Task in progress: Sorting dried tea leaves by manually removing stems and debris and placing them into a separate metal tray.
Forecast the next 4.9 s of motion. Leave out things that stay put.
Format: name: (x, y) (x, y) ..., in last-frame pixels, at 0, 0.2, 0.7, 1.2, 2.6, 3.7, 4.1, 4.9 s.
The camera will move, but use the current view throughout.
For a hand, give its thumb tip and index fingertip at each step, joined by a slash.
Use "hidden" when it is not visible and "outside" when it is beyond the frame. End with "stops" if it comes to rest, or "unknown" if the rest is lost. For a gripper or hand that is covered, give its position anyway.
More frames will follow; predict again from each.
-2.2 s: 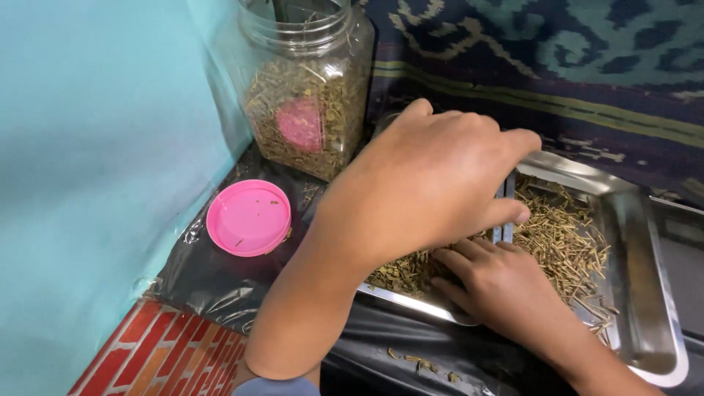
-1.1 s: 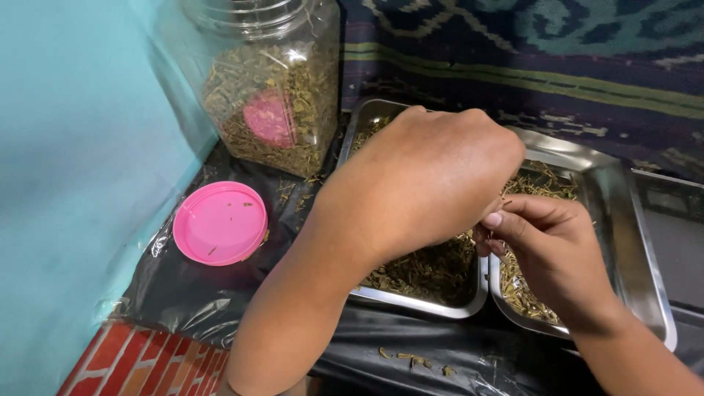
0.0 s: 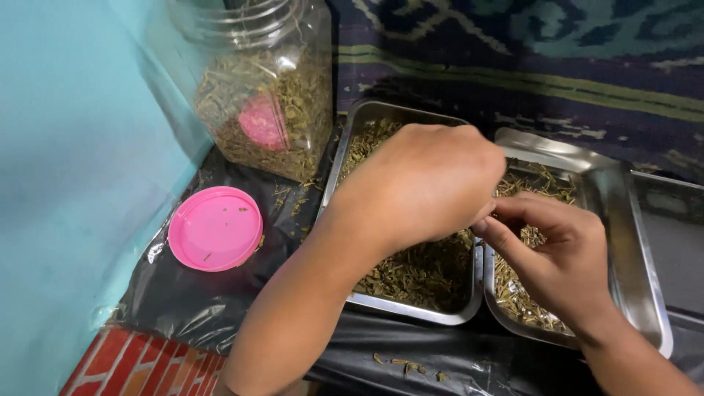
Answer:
small dried tea sprig: (489, 212) (488, 202) (479, 202) hidden hidden hidden hidden hidden
left hand: (466, 198)/(456, 204) (483, 203)/(454, 200) (466, 194)/(446, 197) (489, 199)/(461, 209) (440, 135)/(406, 145) (415, 180)/(411, 155) (416, 167)/(389, 162) (413, 150)/(399, 135)
right hand: (475, 225)/(473, 212) (478, 221)/(474, 205) (481, 218)/(479, 207) (490, 221)/(493, 216) (504, 258)/(503, 210) (496, 265)/(497, 217) (466, 215)/(474, 181) (438, 172)/(434, 165)

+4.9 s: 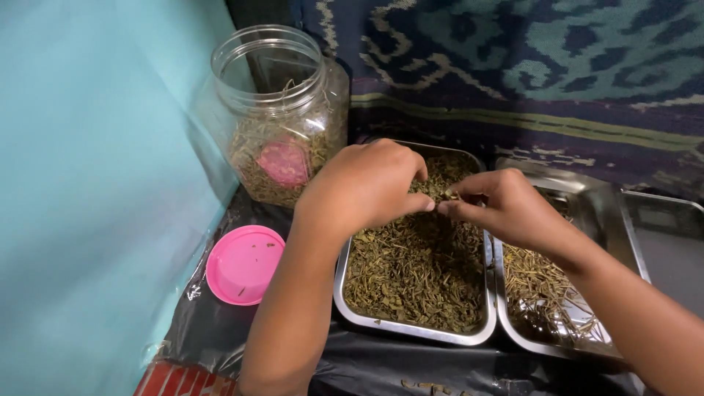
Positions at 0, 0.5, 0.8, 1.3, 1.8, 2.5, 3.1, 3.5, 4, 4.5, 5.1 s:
small clump of dried tea leaves: (442, 197) (453, 193) (456, 202) (466, 184) (447, 148) (446, 156) (464, 195) (454, 183) (434, 159) (283, 52) hidden
left hand: (429, 198)/(414, 183) (454, 198)/(426, 203) (446, 194)/(423, 210) (424, 203)/(433, 176) (461, 254)/(441, 240) (446, 218)/(410, 206) (471, 208)/(427, 214) (468, 192)/(440, 200) (431, 161)/(421, 174) (278, 64)/(275, 72) (471, 250)/(461, 222)
right hand: (449, 209)/(444, 201) (443, 211)/(438, 207) (446, 218)/(437, 217) (465, 199)/(454, 196) (446, 161)/(437, 155) (444, 172)/(437, 158) (466, 212)/(461, 196) (457, 191)/(463, 184) (462, 211)/(473, 176) (448, 291)/(447, 258) (464, 253)/(474, 245)

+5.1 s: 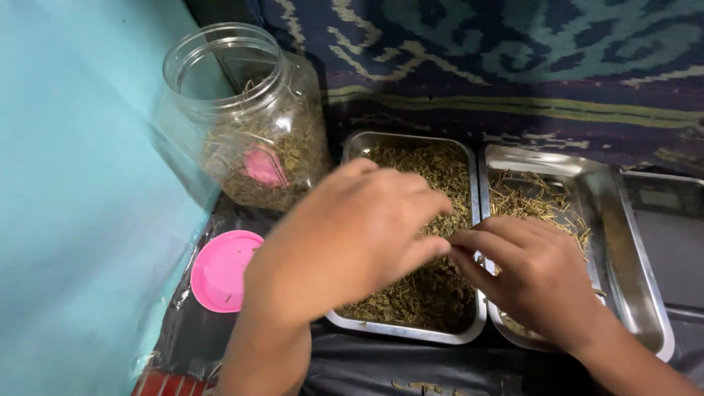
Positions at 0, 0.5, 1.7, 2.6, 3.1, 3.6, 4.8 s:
left hand: (446, 253)/(436, 223) (455, 247)/(424, 244) (440, 243)/(404, 224) (439, 241)/(413, 215) (433, 227)/(400, 214) (431, 224)/(400, 202) (404, 228)/(402, 208)
right hand: (446, 252)/(456, 243) (463, 247)/(473, 238) (421, 314)/(403, 278) (446, 324)/(443, 291) (431, 309)/(405, 258) (454, 302)/(442, 260) (451, 283)/(442, 237)

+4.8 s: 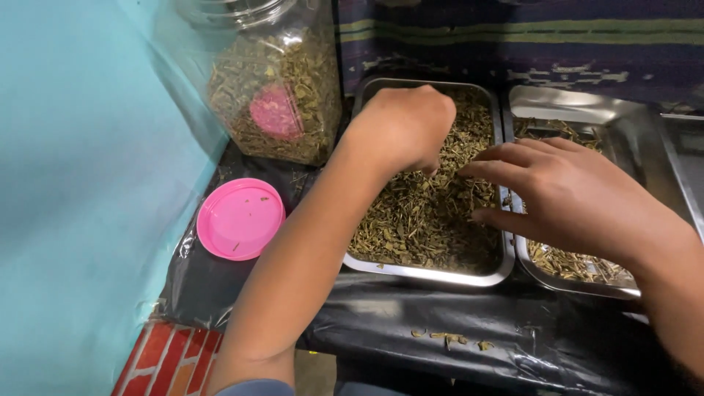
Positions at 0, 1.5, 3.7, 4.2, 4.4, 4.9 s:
left hand: (425, 166)/(423, 145) (443, 148)/(448, 116) (449, 21)/(463, 7) (487, 158)/(471, 147) (494, 154)/(478, 142) (495, 142)/(482, 133)
right hand: (478, 219)/(468, 172) (492, 206)/(484, 167) (466, 195)/(469, 187) (511, 164)/(500, 164) (509, 164)/(497, 163) (521, 157)/(499, 153)

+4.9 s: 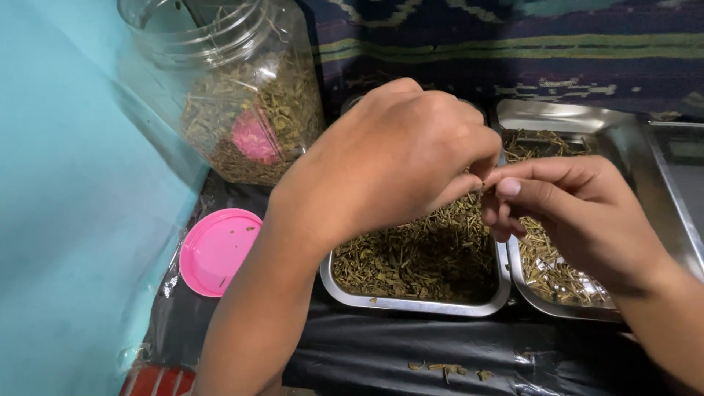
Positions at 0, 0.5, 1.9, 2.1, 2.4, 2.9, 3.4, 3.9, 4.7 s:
pinch of dried tea leaves: hidden hidden hidden hidden (463, 230) (480, 205) hidden hidden hidden
right hand: (506, 191)/(483, 185) (496, 199)/(477, 182) (451, 268)/(458, 257) (447, 263)/(448, 250) (460, 243)/(460, 234) (484, 225)/(482, 212) (420, 305)/(398, 276) (431, 270)/(413, 246) (441, 285)/(428, 265)

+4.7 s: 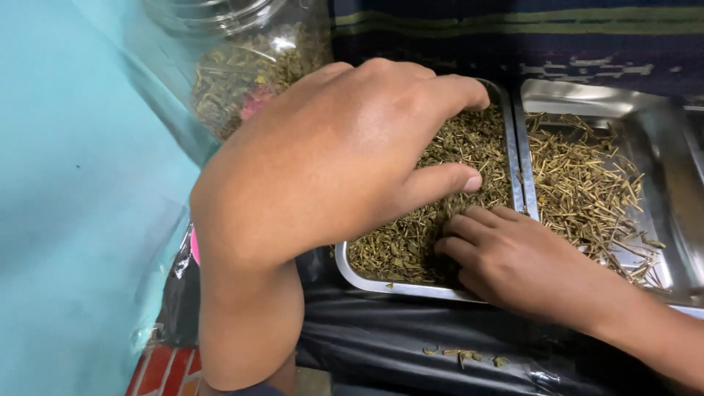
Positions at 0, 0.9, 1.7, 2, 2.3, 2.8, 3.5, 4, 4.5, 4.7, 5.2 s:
left hand: (469, 179)/(470, 105) (465, 176)/(451, 127) (463, 169)/(431, 158) (450, 195)/(430, 167) (434, 185)/(429, 170) (434, 163)/(476, 132) (431, 157)/(444, 106) (438, 157)/(442, 102) (424, 113)/(433, 125) (427, 102)/(420, 121) (425, 125)/(442, 96)
right hand: (457, 272)/(444, 251) (460, 263)/(429, 225) (502, 227)/(492, 188) (483, 233)/(471, 190) (485, 237)/(474, 190) (504, 211)/(486, 182) (460, 241)/(446, 198) (451, 217)/(410, 201) (461, 157)/(451, 135) (467, 156)/(451, 130) (473, 175)/(447, 161)

